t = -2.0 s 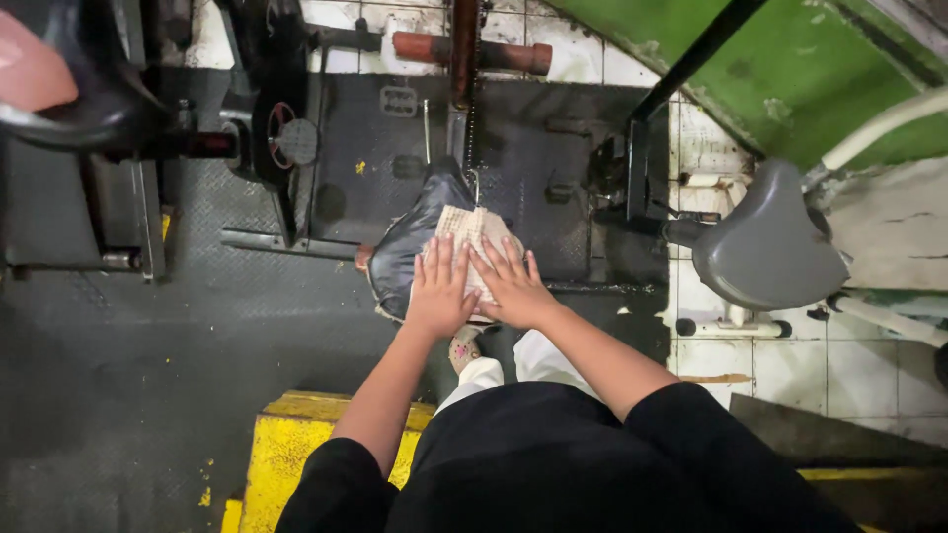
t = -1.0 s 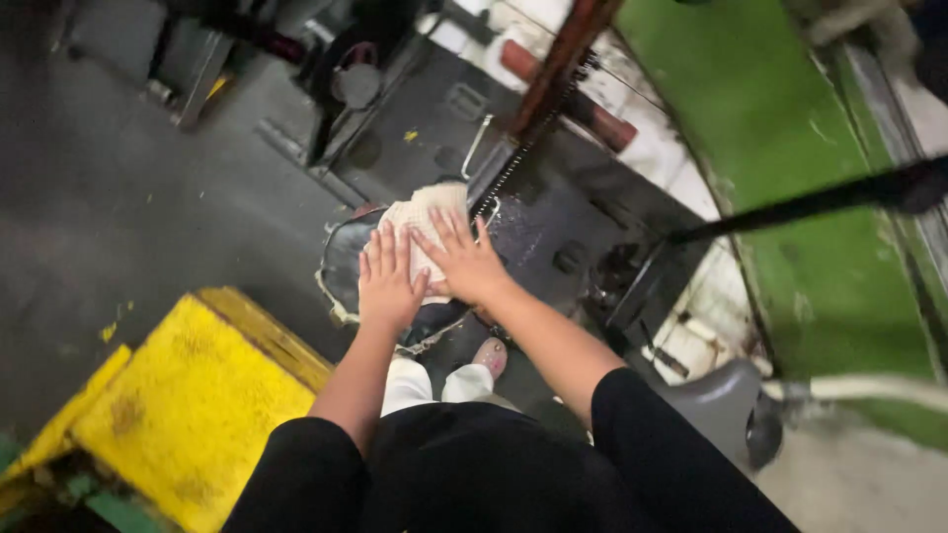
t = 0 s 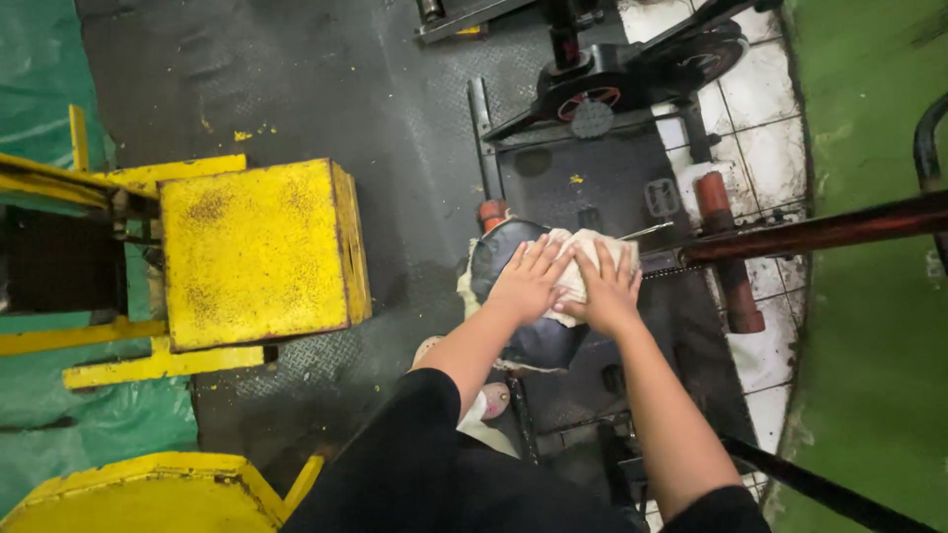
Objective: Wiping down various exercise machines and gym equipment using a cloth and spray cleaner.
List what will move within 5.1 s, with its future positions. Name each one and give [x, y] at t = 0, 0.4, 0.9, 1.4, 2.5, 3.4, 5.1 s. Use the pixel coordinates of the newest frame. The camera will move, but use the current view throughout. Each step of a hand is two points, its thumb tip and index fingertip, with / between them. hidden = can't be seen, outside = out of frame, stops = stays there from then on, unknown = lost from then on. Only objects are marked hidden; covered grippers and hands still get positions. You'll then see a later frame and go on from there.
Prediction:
beige woven cleaning cloth: [585, 269] [531, 269] [423, 325] [420, 331] [522, 249] [525, 250] hidden
left hand: [565, 289]/[571, 246] [497, 302]/[505, 278] [412, 304]/[420, 314] [407, 307]/[399, 299] [509, 297]/[514, 233] [480, 290]/[514, 230] unknown
right hand: [557, 313]/[576, 250] [510, 309]/[516, 260] [435, 322]/[435, 305] [432, 346]/[425, 315] [500, 287]/[521, 239] [501, 305]/[517, 241] unknown

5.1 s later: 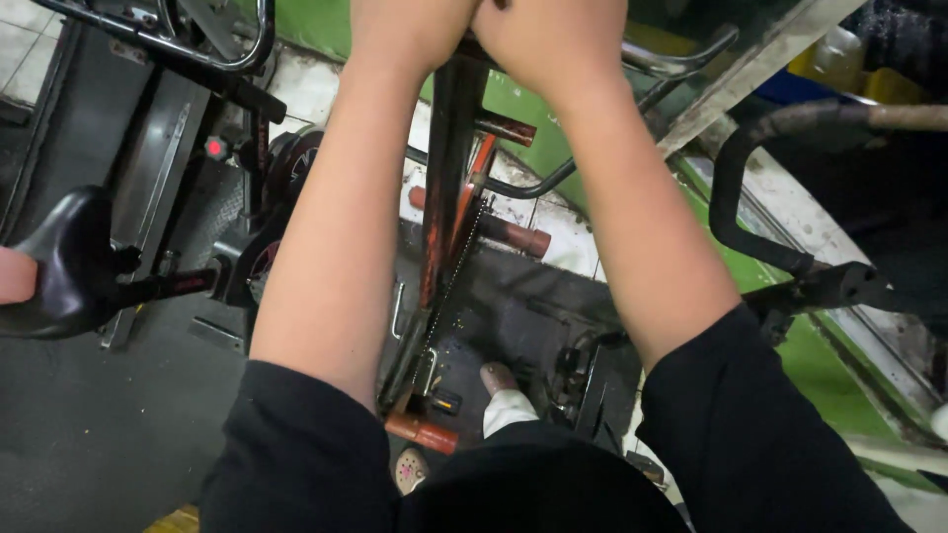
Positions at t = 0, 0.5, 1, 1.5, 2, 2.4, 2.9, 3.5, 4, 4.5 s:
beige woven cleaning cloth: hidden outside outside outside outside [515, 30] [644, 46] [650, 63] [631, 59] [656, 45]

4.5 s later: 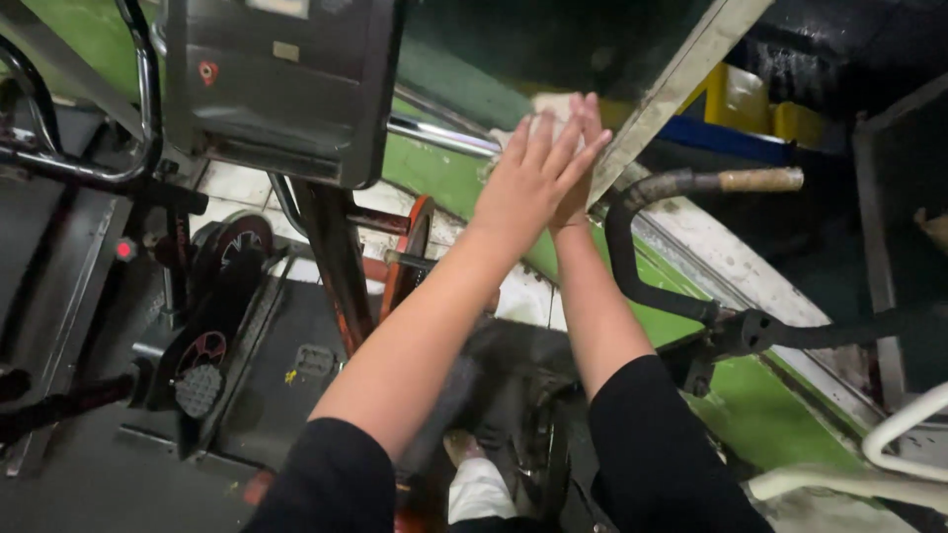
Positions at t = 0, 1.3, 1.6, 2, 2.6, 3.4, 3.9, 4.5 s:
beige woven cleaning cloth: [548, 121] [418, 497] outside outside outside outside outside outside
left hand: [560, 178]/[603, 129] [403, 532]/[397, 471] outside outside outside outside outside outside
right hand: [538, 139]/[567, 107] [428, 480]/[414, 469] outside outside outside outside outside outside

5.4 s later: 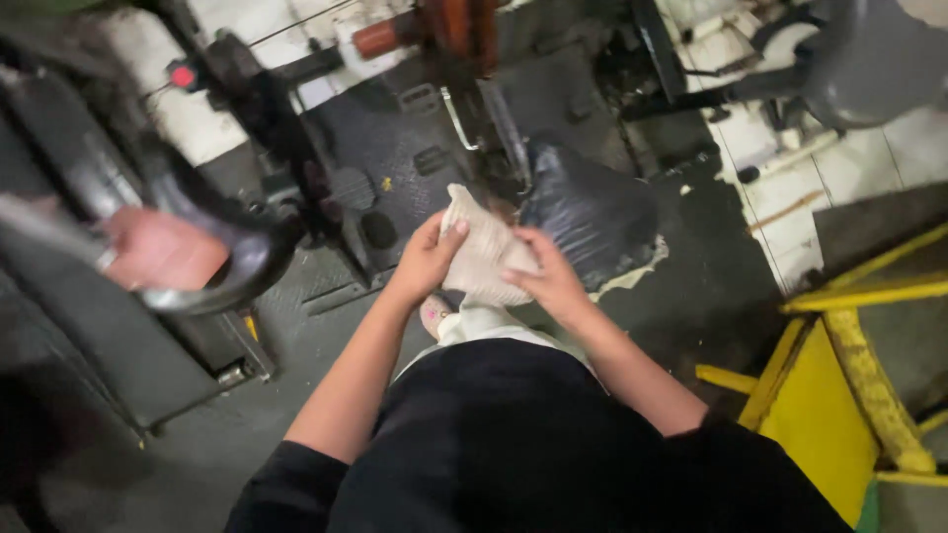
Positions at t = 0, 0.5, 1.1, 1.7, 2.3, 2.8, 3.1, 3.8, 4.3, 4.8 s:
beige woven cleaning cloth: [484, 256] [569, 200] [584, 195] [574, 209] [587, 228] [571, 222] [611, 232] [599, 248] [595, 246] [602, 242]
left hand: [467, 227]/[475, 217] [540, 235]/[555, 175] [558, 244]/[579, 188] [562, 232]/[575, 195] [590, 240]/[587, 210] [569, 235]/[565, 203] [596, 250]/[615, 216] [589, 245]/[605, 218] [581, 252]/[602, 222] [583, 255]/[602, 224]
right hand: [502, 278]/[507, 239] [549, 240]/[583, 193] [571, 234]/[602, 193] [569, 234]/[593, 200] [570, 250]/[581, 213] [557, 246]/[570, 215] [592, 273]/[625, 235] [592, 256]/[619, 228] [586, 268]/[620, 240] [587, 268]/[619, 238]

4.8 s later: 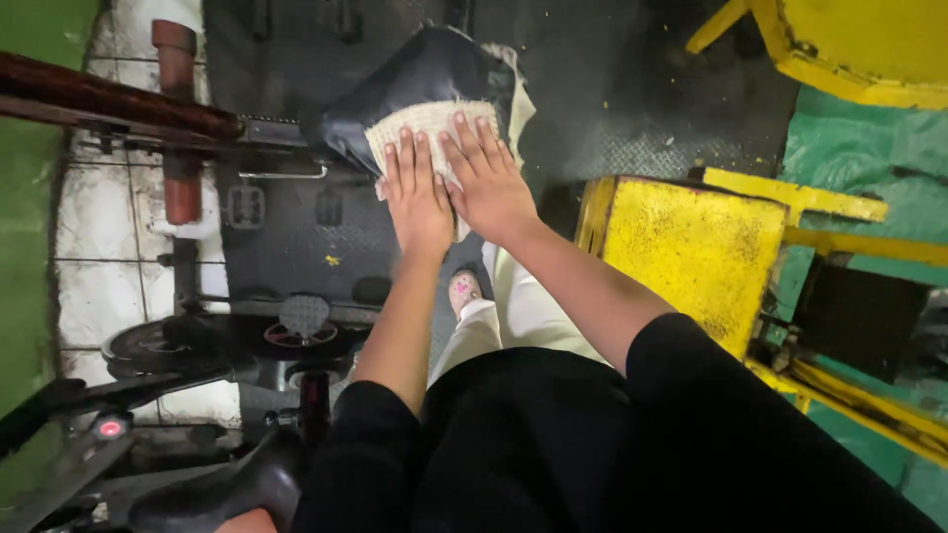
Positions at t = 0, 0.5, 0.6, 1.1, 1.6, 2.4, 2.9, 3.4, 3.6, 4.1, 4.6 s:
beige woven cleaning cloth: [436, 152] [439, 148] [438, 123] [439, 93] [445, 72] [453, 73] [442, 59] [403, 2] outside [376, 25] [414, 75]
left hand: [437, 179]/[420, 137] [444, 162]/[422, 116] [442, 140]/[418, 94] [435, 95]/[407, 57] [453, 94]/[415, 55] [460, 115]/[427, 67] [451, 101]/[421, 58] [409, 38]/outside [391, 28]/outside [384, 43]/outside [403, 80]/[387, 46]
right hand: [451, 187]/[443, 135] [466, 169]/[449, 118] [463, 146]/[444, 92] [451, 100]/[436, 51] [461, 75]/[442, 28] [469, 84]/[456, 40] [458, 74]/[441, 24] [411, 7]/outside outside [388, 20]/outside [410, 49]/[410, 32]

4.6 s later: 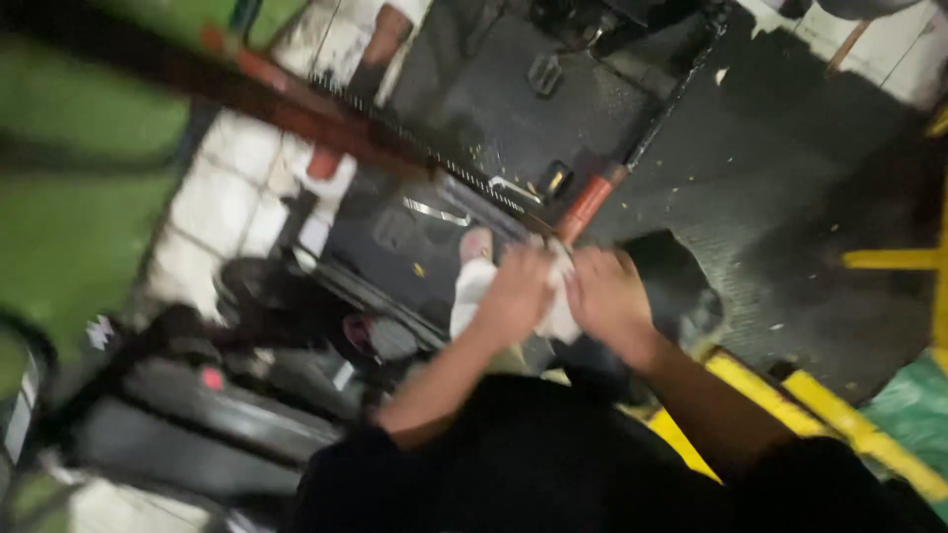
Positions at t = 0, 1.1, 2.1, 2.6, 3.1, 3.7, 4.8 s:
beige woven cleaning cloth: [560, 293] [410, 103] [305, 168] [313, 200] [368, 275] [371, 400] outside
left hand: [548, 286]/[548, 249] [388, 137]/[409, 84] [346, 175]/[334, 120] [358, 176]/[343, 137] [336, 305]/[320, 273] [326, 431]/[308, 409] outside
right hand: [568, 278]/[574, 258] [423, 118]/[410, 68] [343, 195]/[334, 137] [363, 196]/[352, 149] [386, 293]/[363, 236] [387, 398]/[365, 367] outside

